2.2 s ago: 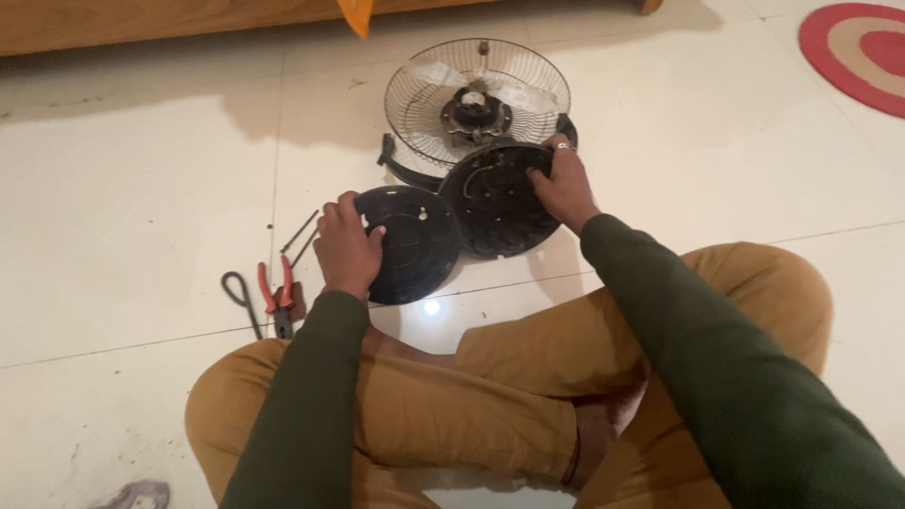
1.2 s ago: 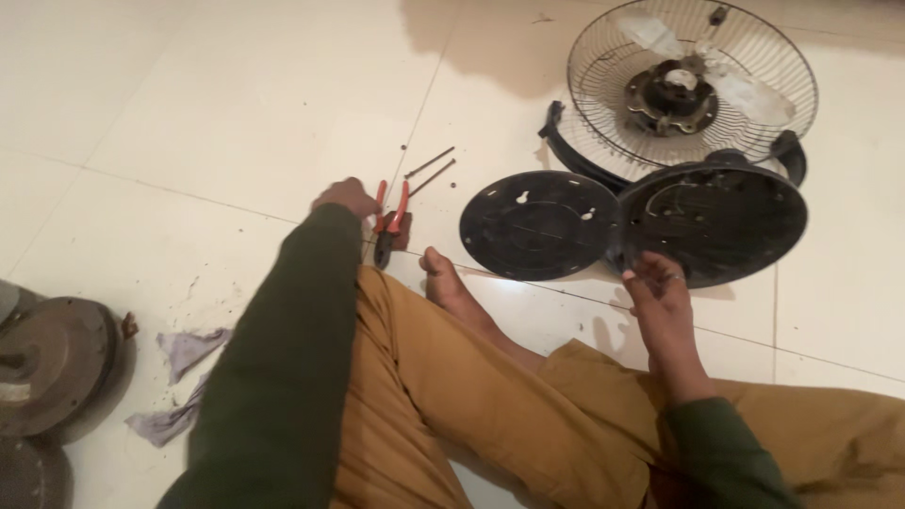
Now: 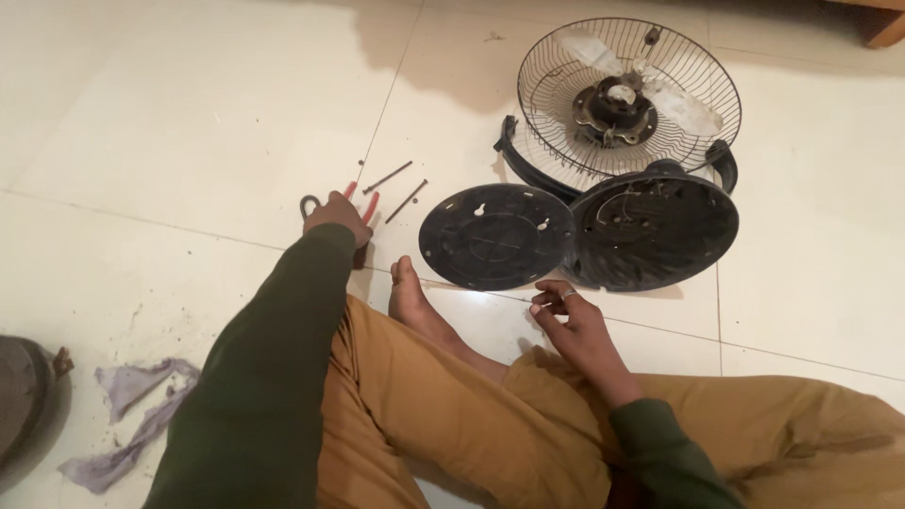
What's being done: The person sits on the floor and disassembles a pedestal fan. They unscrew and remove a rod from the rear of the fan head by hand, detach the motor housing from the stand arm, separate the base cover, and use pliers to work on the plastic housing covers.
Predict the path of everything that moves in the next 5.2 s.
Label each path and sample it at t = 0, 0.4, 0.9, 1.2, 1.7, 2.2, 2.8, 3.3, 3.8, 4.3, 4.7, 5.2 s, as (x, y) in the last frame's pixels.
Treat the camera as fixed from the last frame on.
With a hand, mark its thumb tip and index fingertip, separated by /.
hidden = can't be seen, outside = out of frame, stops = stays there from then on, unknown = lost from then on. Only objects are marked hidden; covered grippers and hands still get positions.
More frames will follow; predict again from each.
red-handled pliers: (359, 215) (420, 178) (517, 329) (533, 329) (582, 281) (580, 269) (627, 279) (627, 331) (586, 307) (619, 295) (603, 286) (604, 270)
flat round black base cover: (496, 238) (496, 238) (496, 238) (496, 238) (491, 239) (500, 240) (498, 267) (499, 280) (497, 281) stops
black fan with wire cage and domed base: (652, 223) (652, 223) (652, 223) (652, 223) (652, 223) (655, 219) (664, 267) (665, 278) (664, 281) (664, 280) (665, 282) (662, 275)
left hand: (374, 227)/(334, 203) (414, 208)/(422, 150) (529, 352)/(540, 341) (517, 285)/(557, 259) (476, 212)/(452, 217) (493, 217)/(478, 188) (522, 264)/(532, 249) (524, 283)/(532, 274) (525, 286)/(536, 274) (515, 284)/(519, 281) (525, 290)/(529, 285) (526, 303)/(533, 293)
right hand: (534, 308)/(539, 286) (517, 335)/(550, 279) (522, 371)/(540, 319) (509, 367)/(500, 346) (553, 305)/(552, 285) (548, 297)/(543, 270) (597, 301)/(583, 314) (604, 335)/(605, 327) (574, 325)/(583, 354) (614, 320)/(599, 311) (594, 301)/(610, 290) (596, 290)/(602, 290)

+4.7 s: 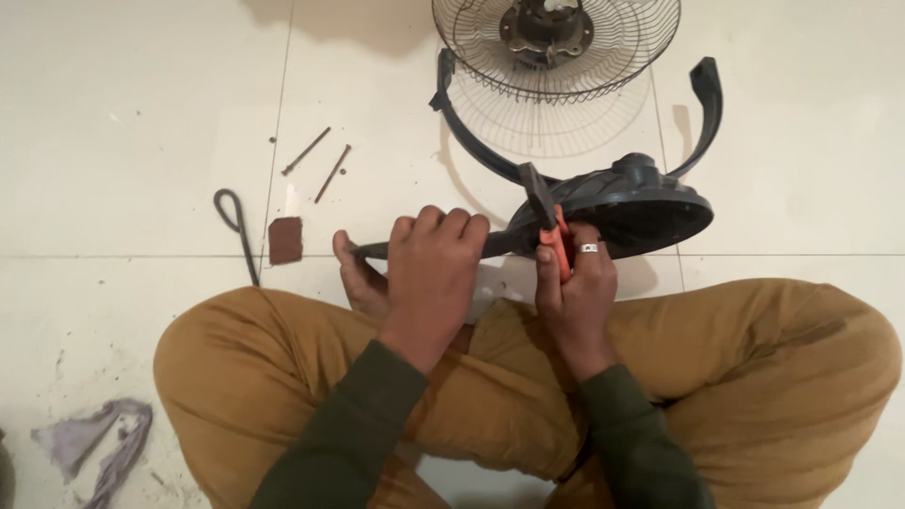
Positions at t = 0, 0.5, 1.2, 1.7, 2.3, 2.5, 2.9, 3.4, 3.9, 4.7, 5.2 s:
red-handled pliers: (550, 226) (548, 207) (572, 286) (499, 259) (493, 255) (484, 259) (495, 266) (508, 252) (500, 260) (543, 262) (541, 254)
flat round black base cover: (438, 247) (438, 250) (438, 215) stops
black fan with wire cage and domed base: (614, 208) (609, 201) (598, 169) (598, 171) (597, 166) (597, 167) (596, 165) (595, 164) (595, 162) (598, 168) (600, 168)
left hand: (471, 246)/(475, 240) (475, 259)/(480, 248) (452, 189)/(458, 175) (455, 193)/(460, 178) (459, 184)/(457, 176) (460, 187)/(458, 177) (457, 189)/(457, 178) (466, 194)/(461, 181) stops
right hand: (546, 241)/(561, 226) (546, 230)/(553, 227) (590, 289)/(529, 282) (498, 274)/(459, 280) (486, 276)/(458, 280) (495, 274)/(458, 276) (516, 267)/(477, 302) (538, 254)/(483, 286) (484, 287)/(483, 292) (512, 275)/(516, 259) (536, 262)/(512, 255)

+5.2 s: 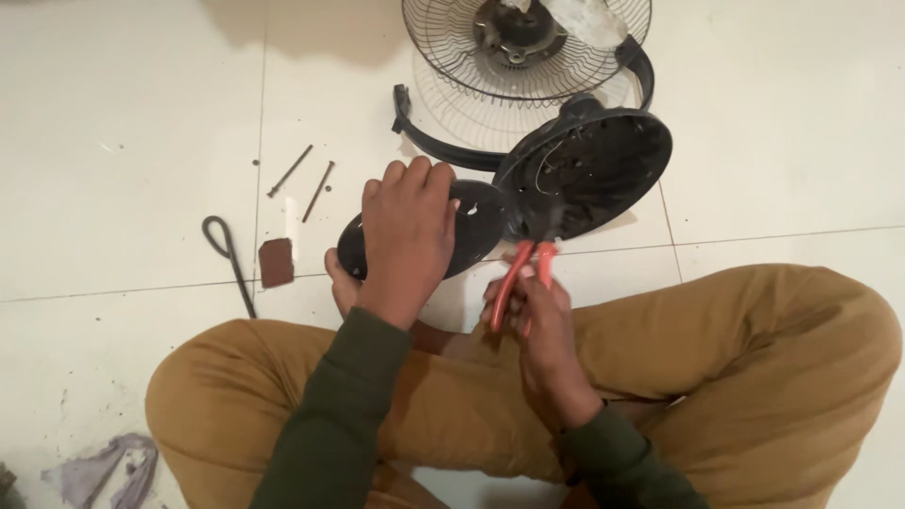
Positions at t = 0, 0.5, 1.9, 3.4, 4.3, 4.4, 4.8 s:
red-handled pliers: (532, 257) (569, 248) (515, 273) (541, 274) (519, 269) (514, 267) (494, 279)
right hand: (527, 267)/(503, 260) (536, 271)/(536, 246) (490, 294)/(487, 290) (505, 303)/(509, 264) (496, 297)/(491, 271) (491, 300)/(488, 273) (489, 296)/(467, 285)

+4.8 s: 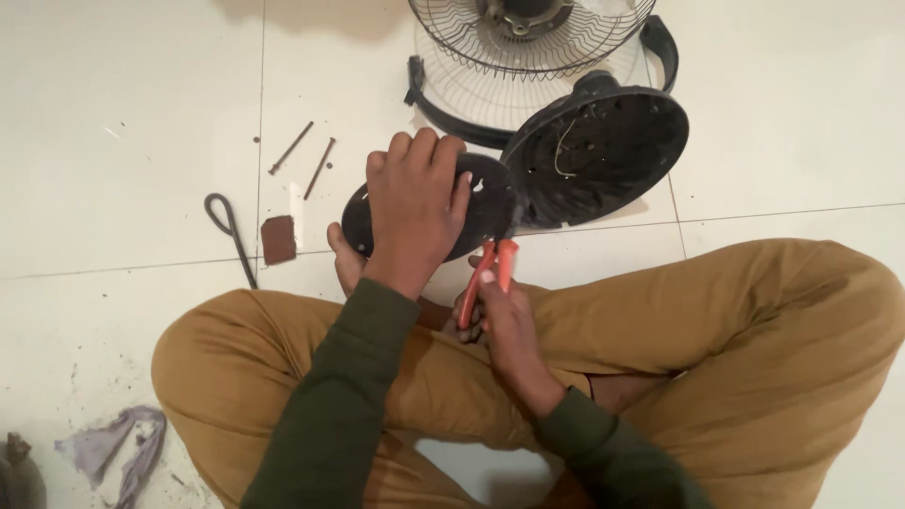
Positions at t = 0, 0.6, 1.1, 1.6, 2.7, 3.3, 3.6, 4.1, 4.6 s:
red-handled pliers: (495, 254) (500, 288) (483, 272) (536, 235) (486, 269) (522, 246) (534, 234) (533, 257) (539, 245)
flat round black base cover: (431, 209) (448, 209) (451, 207) (447, 203) (443, 204) (435, 206) stops
left hand: (466, 179)/(460, 158) (397, 206)/(392, 193) (396, 199)/(390, 179) (372, 248)/(358, 212) (377, 231)/(351, 209) (528, 282)/(532, 273) (521, 273)/(514, 246) (536, 277)/(511, 285) (512, 164)/(494, 126)
right hand: (490, 271)/(468, 262) (475, 286)/(472, 267) (463, 296)/(471, 296) (526, 244)/(535, 254) (497, 274)/(503, 263) (526, 257)/(528, 267) (536, 255)/(554, 259) (545, 241)/(525, 257) (546, 236)/(530, 251)

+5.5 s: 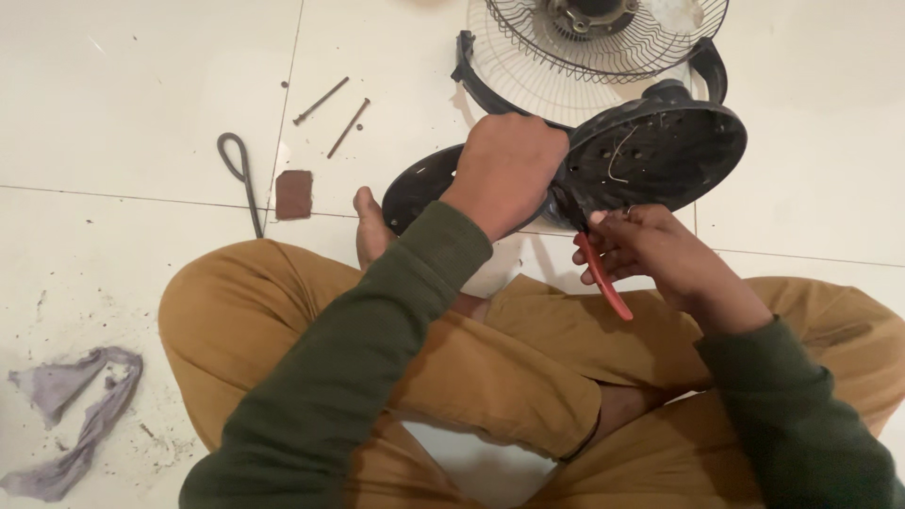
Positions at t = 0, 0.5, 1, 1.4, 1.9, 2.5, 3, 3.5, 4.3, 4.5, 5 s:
red-handled pliers: (588, 249) (592, 242) (589, 288) (497, 250) (489, 270) (451, 265) (427, 259) (444, 267) stops
flat round black base cover: (470, 195) (469, 190) (473, 188) (473, 188) (473, 188) (483, 187) stops
left hand: (538, 164)/(539, 163) (538, 157)/(542, 154) (556, 287)/(533, 226) (449, 323)/(448, 260) (466, 307)/(457, 270) (385, 215)/(387, 199) (406, 203)/(400, 202) stops
right hand: (596, 215)/(584, 249) (575, 240)/(590, 254) (584, 298)/(556, 286) (492, 277)/(491, 281) (478, 308)/(465, 282) (467, 280)/(435, 284) (426, 269)/(421, 275) (452, 294)/(435, 289) (459, 286)/(438, 282) (458, 284)/(442, 282) (452, 278)/(434, 277)

